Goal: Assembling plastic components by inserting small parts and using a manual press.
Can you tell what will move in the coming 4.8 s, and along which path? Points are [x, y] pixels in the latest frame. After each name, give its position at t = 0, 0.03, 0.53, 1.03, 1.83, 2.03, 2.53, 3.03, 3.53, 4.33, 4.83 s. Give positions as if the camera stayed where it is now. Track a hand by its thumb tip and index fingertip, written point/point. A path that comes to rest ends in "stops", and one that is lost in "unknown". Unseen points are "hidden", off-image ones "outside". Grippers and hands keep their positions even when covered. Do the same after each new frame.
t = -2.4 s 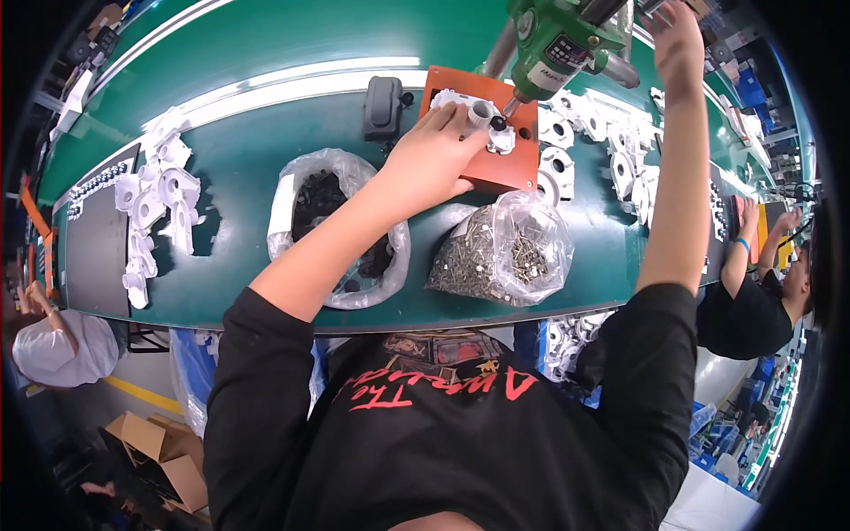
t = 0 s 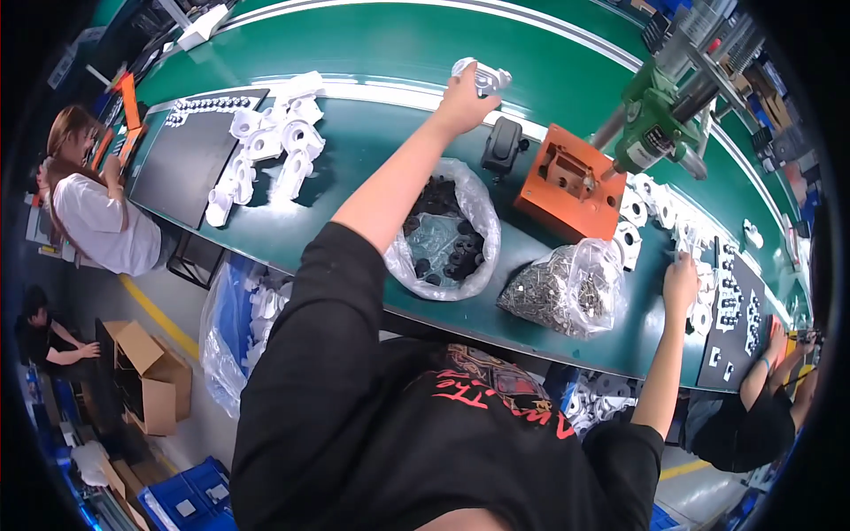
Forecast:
white plastic housing with tube socket: [301, 138] [301, 138] [296, 145] [476, 189] [451, 204] [459, 217] [568, 277] [553, 271] [561, 278] [544, 175] [576, 173]
white plastic cover with round hole: [687, 246] [686, 243] [691, 259] [619, 260] [609, 244] [654, 256] [597, 287] [553, 290] [554, 294] [544, 183] hidden
left hand: [489, 94]/[465, 65] [478, 98]/[456, 66] [289, 176]/[281, 141] [472, 184]/[470, 160] [433, 193]/[448, 171] [443, 200]/[462, 177] [557, 281]/[566, 251] [546, 277]/[555, 240] [551, 283]/[558, 246] [521, 196]/[523, 186] [562, 181]/[560, 177]
right hand: [674, 264]/[681, 254] [677, 263]/[683, 253] [708, 268]/[696, 250] [632, 263]/[643, 256] [595, 260]/[639, 237] [632, 266]/[685, 252] [552, 344]/[655, 264] [514, 350]/[587, 252] [506, 349]/[586, 251] [569, 296]/[572, 291] [572, 299]/[576, 279]

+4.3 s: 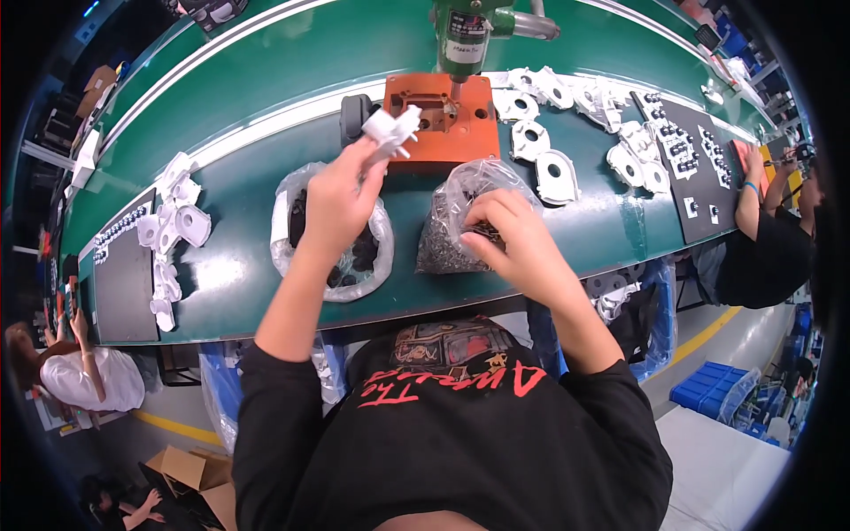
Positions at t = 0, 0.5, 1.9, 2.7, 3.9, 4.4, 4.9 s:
white plastic housing with tube socket: [389, 131] [433, 109] stops
small black plastic wheel: hidden hidden [346, 237] [367, 150] [452, 109] stops
small metal pin: hidden hidden [489, 203] [553, 205] [587, 225] [517, 130] [458, 99]
left hand: [378, 164]/[373, 154] [423, 124]/[419, 122] [340, 244]/[327, 238] [349, 144]/[350, 144] [455, 99]/[451, 101] [416, 113]/[412, 108] [438, 172]/[425, 122]
right hand: [478, 233]/[478, 226] [485, 234]/[477, 212] [496, 210]/[497, 204] [561, 210]/[557, 199] [593, 223]/[597, 215] [520, 137]/[524, 133] [459, 104]/[461, 100]

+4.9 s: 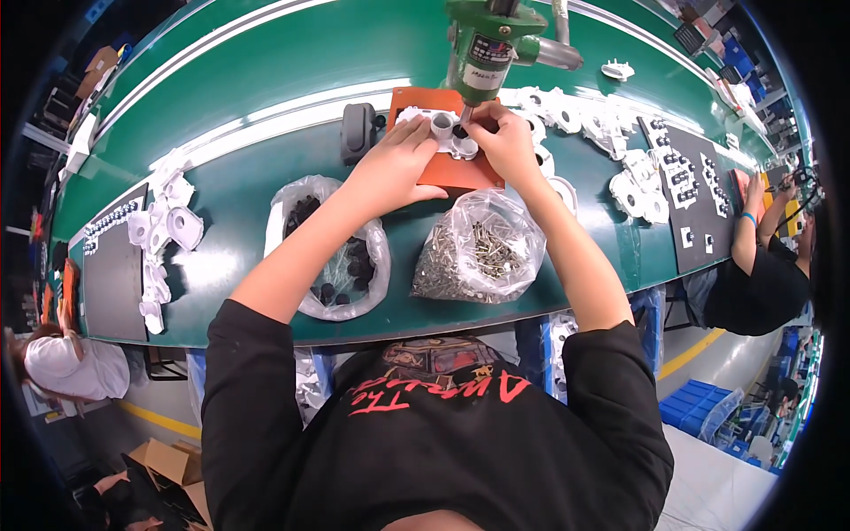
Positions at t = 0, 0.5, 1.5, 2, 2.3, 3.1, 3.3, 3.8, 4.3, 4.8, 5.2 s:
metal press lever with red knob: [560, 20] [560, 20] [578, 8] [576, 145] [586, 10] [564, 11] stops
white plastic housing with tube socket: [438, 133] [438, 132] [438, 130] [436, 129] [445, 132] [383, 72] [328, 61] [292, 49] stops
white plastic housing with tube socket: [185, 228] [185, 228] [185, 228] [185, 228] [185, 228] [185, 228] [185, 228] [187, 226] [193, 212] [220, 184] [392, 188]
white plastic cover with round hole: [563, 195] [563, 195] [563, 195] [563, 195] [563, 195] [563, 195] [551, 203] [550, 203] [627, 235] [603, 271] [429, 258]
right hand: [467, 124]/[469, 119] [478, 134]/[472, 125] outside [536, 317]/[524, 266] outside [582, 220]/[591, 202] [563, 214]/[576, 196] [553, 212]/[557, 204] [648, 232]/[629, 193] [648, 245]/[595, 179] [450, 265]/[484, 157]

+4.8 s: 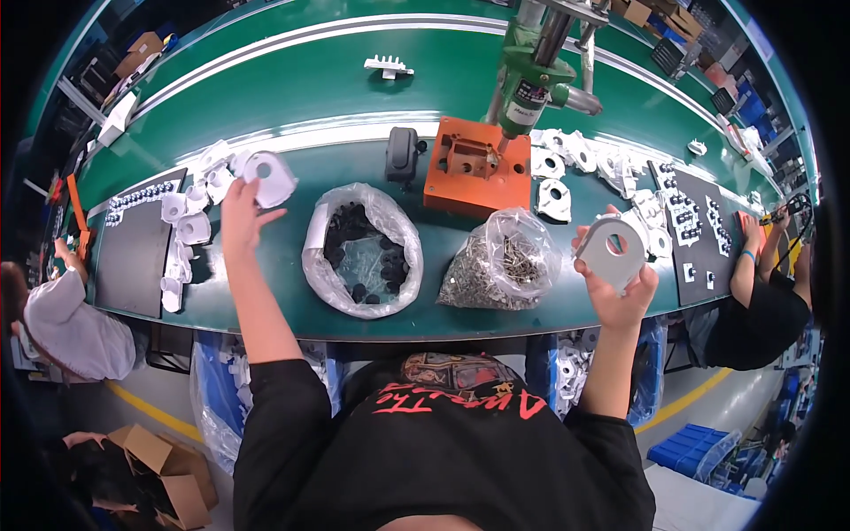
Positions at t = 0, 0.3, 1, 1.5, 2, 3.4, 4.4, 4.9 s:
white plastic housing with tube socket: [268, 178] [442, 195] [472, 228] [455, 213] [482, 153] [473, 160] stops
white plastic cover with round hole: [612, 252] [496, 221] [489, 231] [475, 225] hidden hidden hidden hidden
small black plastic wheel: hidden hidden hidden hidden hidden hidden [481, 132] [492, 152]
small metal pin: hidden hidden hidden hidden hidden [512, 254] [583, 265] [575, 295]
left hand: [253, 178]/[259, 177] [420, 218]/[424, 198] [467, 276]/[458, 242] [444, 241]/[434, 226] [464, 163]/[473, 153] [387, 288]/[381, 278] [481, 123]/[476, 120] [489, 139]/[484, 139]
right hand: [650, 257]/[606, 206] [490, 256]/[520, 177] [470, 262]/[498, 191] [509, 264]/[530, 179] [529, 277]/[525, 257] [519, 257]/[520, 254] [582, 272]/[585, 241] [582, 288]/[585, 273]

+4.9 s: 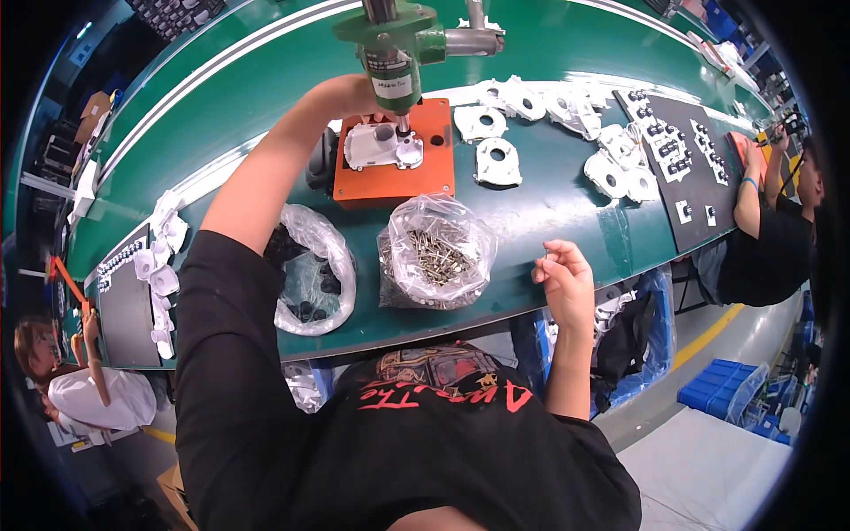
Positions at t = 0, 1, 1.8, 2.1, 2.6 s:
small metal pin: [538, 269] [531, 262] [412, 125] stops
left hand: [400, 116]/[397, 117] [381, 116]/[380, 99] [394, 203]/[385, 153] stops
right hand: [545, 260]/[546, 241] [540, 253]/[540, 240] [415, 132]/[419, 127] stops

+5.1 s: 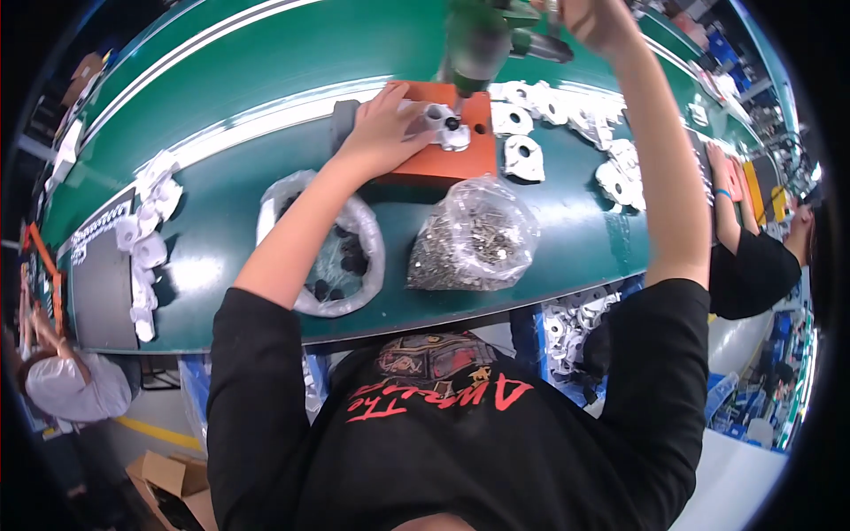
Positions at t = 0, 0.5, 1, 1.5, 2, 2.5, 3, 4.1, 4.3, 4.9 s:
metal press lever with red knob: [554, 16] [567, 1] stops
white plastic housing with tube socket: [436, 125] [378, 95] [307, 76] stops
white plastic housing with tube socket: [149, 250] [149, 250] [149, 250] [144, 234] [139, 217] [143, 226] [272, 264] [374, 199] [395, 153] [453, 122]
white plastic cover with round hole: [614, 183] [617, 183] [617, 187] [611, 207] [580, 203] [613, 193] [397, 304] [407, 210] [408, 158] hidden
left hand: [433, 132]/[425, 94] [355, 66]/[363, 73] [211, 142]/[193, 135] [139, 235]/[134, 234] [148, 234]/[142, 223] [138, 227]/[136, 224] [232, 200]/[262, 194] [375, 232]/[367, 204] [371, 183]/[365, 169] [435, 139]/[428, 128]
right hand: outside [616, 199]/[629, 172] [617, 201]/[627, 178] [579, 214]/[599, 164] [553, 223]/[575, 178] [577, 211]/[602, 168] [440, 318]/[407, 301] [406, 279]/[405, 189] [481, 236]/[477, 186] [489, 251]/[482, 231]

